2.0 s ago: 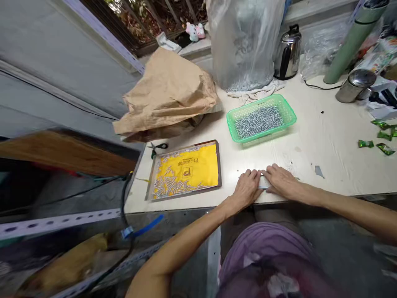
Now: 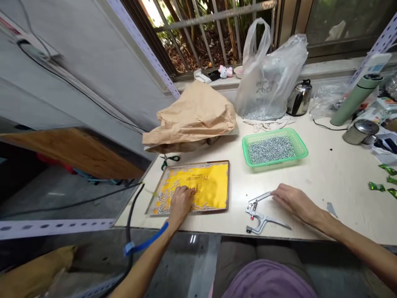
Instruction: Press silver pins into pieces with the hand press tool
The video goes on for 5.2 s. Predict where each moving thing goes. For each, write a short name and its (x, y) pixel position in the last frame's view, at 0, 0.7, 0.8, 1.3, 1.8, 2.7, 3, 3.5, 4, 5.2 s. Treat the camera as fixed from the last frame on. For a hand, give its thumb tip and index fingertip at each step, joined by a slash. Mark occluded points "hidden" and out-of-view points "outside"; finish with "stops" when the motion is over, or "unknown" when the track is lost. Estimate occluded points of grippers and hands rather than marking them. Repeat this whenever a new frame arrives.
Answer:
silver hand press pliers: (257, 215) (259, 215) (259, 216) (258, 214) (259, 215) (259, 215) (260, 215) (272, 210) (260, 203) (253, 210)
left hand: (194, 190)/(194, 194) (252, 219)/(248, 226) (254, 220)/(247, 228) (251, 224)/(245, 230) (253, 226)/(250, 232) (252, 226)/(252, 230) (251, 224)/(249, 233) (270, 214)/(272, 201) (270, 215)/(275, 206) (203, 202)/(204, 207)
right hand: (275, 194)/(271, 198) (276, 222)/(274, 224) (275, 221)/(275, 224) (279, 214)/(276, 220) (279, 214)/(275, 219) (271, 216)/(265, 190) (274, 215)/(273, 201) (274, 214)/(274, 205) (275, 208)/(277, 199) (268, 156)/(264, 152)

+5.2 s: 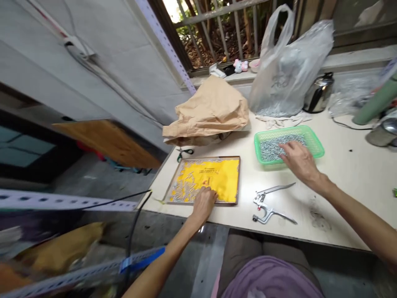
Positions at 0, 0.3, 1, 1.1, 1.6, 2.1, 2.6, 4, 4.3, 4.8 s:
silver hand press pliers: (265, 206) (267, 206) (268, 207) (268, 207) (268, 211) (268, 212) (281, 208) (266, 205) (264, 213) (264, 213)
small silver pin: hidden (241, 202) (260, 215) (260, 215) (262, 221) (262, 222) hidden hidden hidden hidden
left hand: (215, 193)/(215, 198) (238, 199)/(240, 201) (262, 214)/(256, 219) (262, 214)/(256, 219) (265, 221)/(258, 226) (263, 221)/(256, 229) (279, 217)/(280, 197) (294, 289)/(293, 272) (211, 174)/(214, 172) (173, 173)/(165, 173)
right hand: (283, 153)/(279, 149) (280, 215)/(278, 214) (284, 212)/(283, 215) (284, 212)/(282, 215) (281, 218)/(275, 187) (284, 219)/(279, 196) (287, 221)/(283, 200) (255, 216)/(257, 221) (266, 165)/(260, 166) (254, 176)/(254, 167)

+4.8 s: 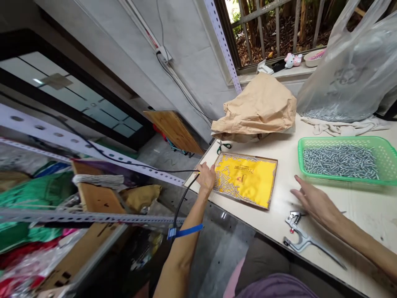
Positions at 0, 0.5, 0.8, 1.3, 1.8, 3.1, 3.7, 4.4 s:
silver hand press pliers: (300, 231) (300, 231) (300, 231) (300, 231) (303, 234) (299, 231) (298, 231) (318, 233)
yellow-lined tray of pins: (243, 179) (251, 178) (251, 180) (245, 178) stops
left hand: (213, 166)/(207, 164) (212, 177)/(214, 176) (213, 179)/(215, 176) (250, 175)/(252, 177) (249, 174)/(250, 178) (293, 240)/(288, 244) (293, 238)/(287, 244) (318, 244)/(323, 225)
right hand: (292, 188)/(292, 177) (284, 184)/(285, 172) (282, 185)/(282, 173) (296, 203)/(294, 182) (340, 255)/(325, 237) (337, 255)/(326, 255) (318, 247)/(317, 215) (326, 245)/(326, 227)

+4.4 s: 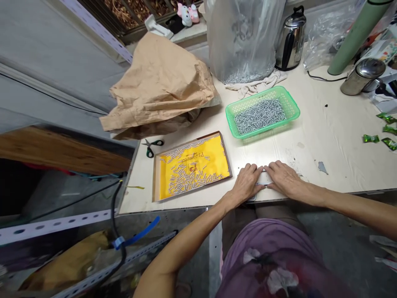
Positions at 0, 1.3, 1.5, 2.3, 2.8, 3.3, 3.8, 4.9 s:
silver hand press pliers: (263, 177) (248, 180) (248, 180) (259, 179) (260, 180) (262, 182) (261, 183) (269, 179)
left hand: (263, 185)/(264, 170) (202, 156)/(206, 156) (204, 158)/(208, 160) (252, 189)/(250, 190) (257, 186)/(255, 191) (259, 192)/(255, 197) (257, 192)/(255, 198) (274, 186)/(274, 173)
right hand: (269, 182)/(265, 170) (268, 156)/(266, 160) (266, 156)/(266, 160) (278, 153)/(276, 159) (277, 153)/(274, 159) (274, 161)/(275, 162) (276, 185)/(269, 162) (275, 182)/(272, 170)

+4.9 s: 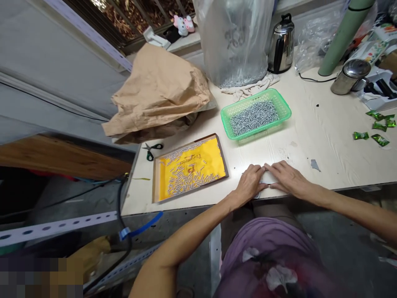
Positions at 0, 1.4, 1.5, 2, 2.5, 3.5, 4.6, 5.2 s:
silver hand press pliers: (263, 177) (252, 182) stops
left hand: (269, 184)/(268, 171) (229, 195)/(236, 192) (229, 196)/(235, 194) (232, 139)/(236, 139) (256, 146)/(260, 140) (250, 138)/(251, 137) (246, 122)/(244, 122) (217, 167)/(218, 170)
right hand: (269, 181)/(266, 169) (276, 160)/(273, 166) (276, 160)/(272, 166) (276, 160)/(272, 166) (275, 160)/(273, 165) (275, 162)/(273, 166) (275, 161)/(272, 166) (279, 161)/(272, 165)

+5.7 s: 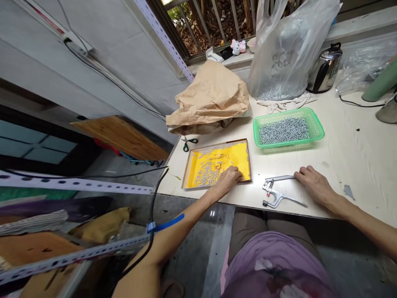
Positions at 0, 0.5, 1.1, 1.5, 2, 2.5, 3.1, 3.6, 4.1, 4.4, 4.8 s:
silver hand press pliers: (272, 191) (273, 192) (272, 192) (274, 191) (273, 192) (273, 193) (274, 195) (276, 195) (288, 192) (287, 190) (270, 186)
left hand: (240, 177)/(239, 180) (234, 172)/(234, 170) (240, 174)/(239, 177) (267, 206)/(272, 208) (265, 199)/(266, 201) (270, 196)/(265, 203) (270, 203)/(266, 207) (272, 202)/(267, 207) (290, 201)/(293, 183) (289, 196)/(289, 189) (286, 205)/(291, 192)
right hand: (304, 177)/(298, 181) (306, 180)/(298, 180) (303, 177)/(298, 181) (302, 178)/(299, 183) (295, 169)/(293, 174) (294, 171)/(292, 175) (296, 173)/(294, 179) (289, 202)/(294, 183) (295, 202)/(294, 185) (295, 193)/(294, 192) (290, 201)/(294, 186)

